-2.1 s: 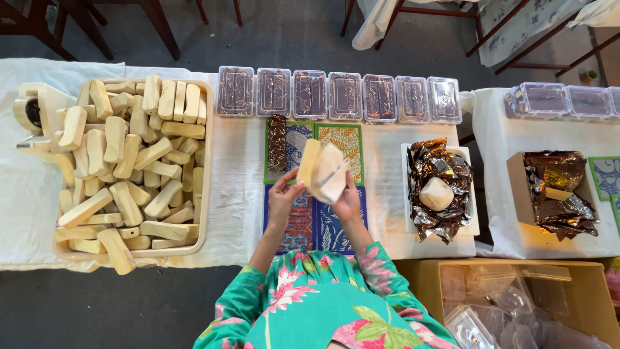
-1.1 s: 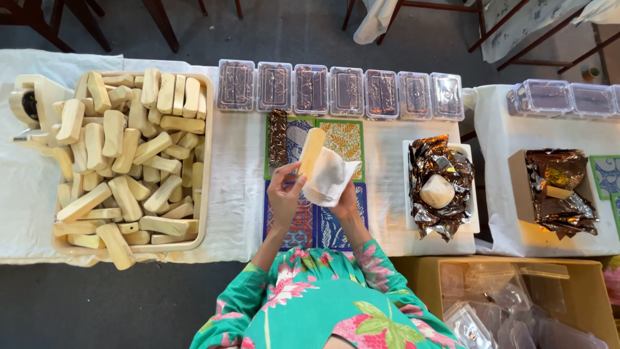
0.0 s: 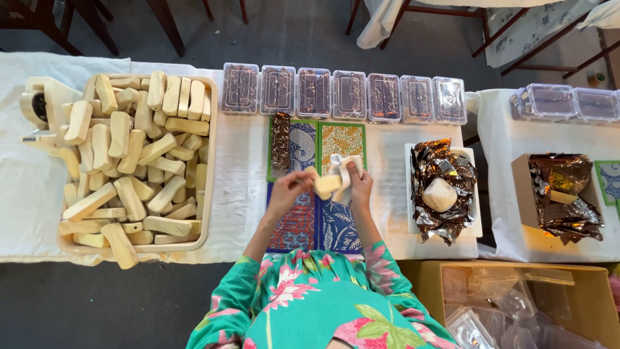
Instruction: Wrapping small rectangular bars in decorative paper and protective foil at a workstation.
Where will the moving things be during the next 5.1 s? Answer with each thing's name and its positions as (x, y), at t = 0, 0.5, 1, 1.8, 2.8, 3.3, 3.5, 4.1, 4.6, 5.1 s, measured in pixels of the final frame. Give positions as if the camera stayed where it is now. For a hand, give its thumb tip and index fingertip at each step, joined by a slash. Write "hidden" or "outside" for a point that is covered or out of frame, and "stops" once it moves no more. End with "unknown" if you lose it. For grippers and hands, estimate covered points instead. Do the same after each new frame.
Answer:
pale yellow rectangular bar: (328, 183) (325, 171) (327, 180) (313, 172) (299, 184) (307, 200) (314, 194) stops
pale yellow rectangular bar: (311, 175) (311, 175) (311, 175) (311, 175) (311, 175) (313, 174) (320, 175) (321, 169) (324, 165) (339, 190)
white wiping cloth: (344, 176) (321, 187) (342, 180) (325, 186) (317, 196) (317, 179) (329, 174) (333, 175) (322, 183) (343, 166)
left hand: (310, 182)/(312, 175) (321, 192)/(296, 163) (322, 190)/(315, 178) (317, 189)/(300, 156) (295, 184)/(287, 171) (303, 190)/(302, 179) (316, 186)/(305, 160) (316, 183)/(311, 178) (324, 190)/(291, 164) (326, 195)/(326, 186)
right hand: (352, 163)/(346, 164) (327, 175)/(327, 165) (357, 167)/(348, 166) (327, 176)/(322, 176) (322, 181)/(314, 183) (316, 188)/(317, 173) (326, 178)/(323, 174) (351, 166)/(336, 157) (327, 173)/(326, 163) (353, 165)/(347, 163)

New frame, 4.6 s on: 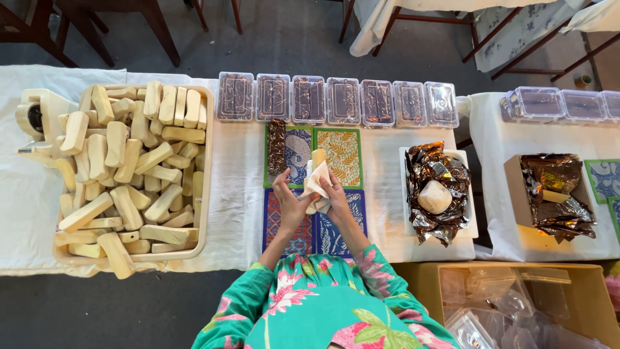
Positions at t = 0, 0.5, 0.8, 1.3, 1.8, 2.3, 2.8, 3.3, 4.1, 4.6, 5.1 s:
pale yellow rectangular bar: (319, 169) (334, 192) (323, 182) (319, 181) (324, 180) (323, 191) (315, 171) (320, 186) (315, 179) (327, 187) (329, 185)
white wiping cloth: (318, 187) (338, 170) (318, 182) (330, 177) (322, 188) (335, 176) (321, 189) (337, 171) (327, 187) (339, 187) (288, 192)
left hand: (320, 195)/(286, 169) (322, 199)/(322, 190) (327, 202)/(304, 167) (309, 187)/(305, 171) (325, 199)/(301, 169) (307, 195)/(311, 186) (326, 199)/(294, 165) (315, 191)/(308, 184) (323, 194)/(293, 171) (302, 190)/(292, 180) (292, 190)/(290, 188)
right hand: (323, 177)/(321, 167) (348, 169)/(343, 167) (330, 178)/(321, 174) (337, 172)/(333, 172) (329, 178)/(324, 173) (343, 171)/(338, 171) (327, 180)/(319, 177) (342, 173)/(340, 167) (332, 181)/(326, 180) (343, 188)/(347, 183) (298, 204)/(299, 188)

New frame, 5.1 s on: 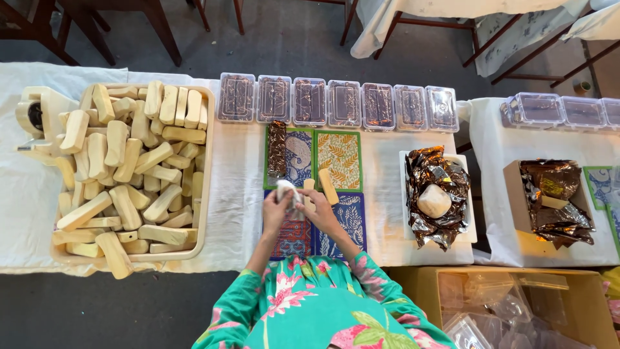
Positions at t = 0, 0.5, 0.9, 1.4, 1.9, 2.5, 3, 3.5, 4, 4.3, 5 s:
pale yellow rectangular bar: (309, 195) (309, 195) (309, 195) (309, 195) (309, 195) (327, 194) (315, 195) (316, 197) (313, 210) (315, 215) (318, 195)
pale yellow rectangular bar: (328, 186) (327, 185) (327, 184) (309, 186) (286, 198) (297, 203) (307, 198) (308, 200) (307, 207) (309, 212) (316, 189)
white wiping cloth: (287, 193) (221, 190) (222, 199) (226, 209) stops
left hand: (291, 191)/(289, 189) (228, 204)/(232, 198) (239, 201)/(220, 194) (297, 195)/(293, 188) (285, 191)/(290, 192) (299, 196)/(298, 193) (307, 192)/(305, 188) (313, 197)/(305, 190) (315, 208)/(298, 187) (318, 214)/(304, 192) (310, 203)/(305, 184)
right hand: (297, 205)/(298, 189) (325, 197)/(331, 181) (325, 202)/(326, 182) (308, 202)/(321, 183) (298, 216)/(295, 198) (332, 193)/(334, 185) (320, 188)/(313, 186) (322, 190)/(311, 189) (319, 193)/(315, 184) (318, 206)/(314, 192) (325, 195)/(325, 177)

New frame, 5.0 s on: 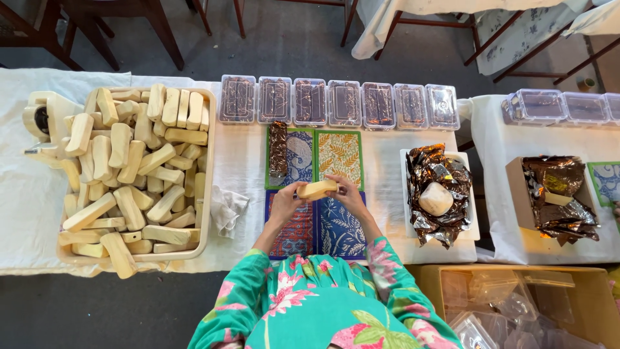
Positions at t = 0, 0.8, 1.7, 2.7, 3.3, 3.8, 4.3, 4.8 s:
left hand: (310, 202)/(306, 184) (303, 199)/(306, 181) (304, 199)/(303, 183) (280, 202)/(279, 197) stops
right hand: (325, 194)/(325, 176) (328, 196)/(327, 182) (327, 202)/(327, 182) (411, 181)/(410, 172) (429, 178)/(463, 161) (448, 171)/(447, 163) (441, 168)/(451, 156) (454, 196)/(457, 193)

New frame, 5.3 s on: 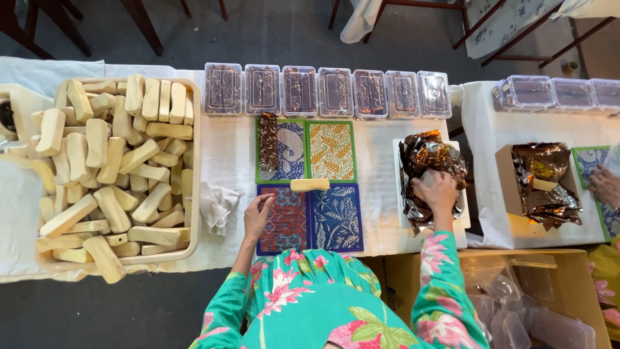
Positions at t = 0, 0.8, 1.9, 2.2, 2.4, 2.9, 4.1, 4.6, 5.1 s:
rounded white stone weight: (429, 182) (456, 182) (434, 180) (415, 180) (412, 178) (424, 177) (422, 170) (423, 187) (423, 187)
left hand: (271, 198)/(272, 195) (270, 195)/(271, 192) (270, 190)/(271, 186) (271, 192)/(272, 189) (268, 193)/(270, 189) (274, 186)/(276, 182) (263, 177)/(266, 175) (263, 183)/(266, 177) (260, 184)/(264, 180)
right hand: (423, 176)/(434, 169) (469, 171)/(462, 172) (460, 169)/(441, 159) (433, 164)/(412, 167) (426, 163)/(406, 170) (446, 165)/(422, 162) (412, 170)/(431, 155) (351, 164)/(345, 160) (424, 158)/(438, 158)

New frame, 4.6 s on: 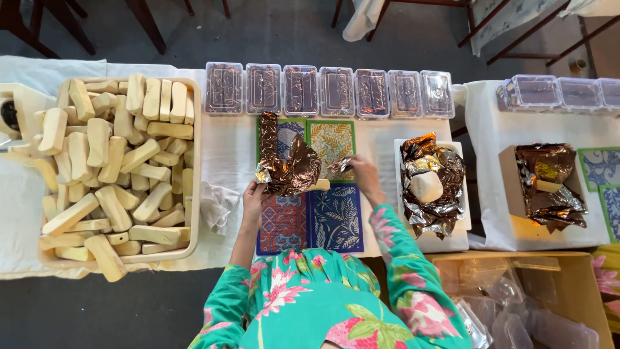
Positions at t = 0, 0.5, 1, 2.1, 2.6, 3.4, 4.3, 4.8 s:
copper-brown foil sheet: (292, 169) (291, 170) (315, 163) (309, 155) (303, 164) (314, 169) (313, 155) (307, 156)
left hand: (265, 183)/(268, 177) (263, 184)/(267, 180) (290, 177)/(294, 171) (283, 157)/(283, 164) (297, 181)/(280, 162) (300, 201)/(297, 184) (283, 167)/(270, 151) (294, 174)/(292, 165)
right hand: (354, 164)/(348, 160) (429, 158)/(443, 158) (324, 168)/(336, 150) (328, 173)/(348, 145) (337, 183)/(347, 156) (338, 165)/(345, 141) (334, 174)/(347, 143) (334, 179)/(344, 144)

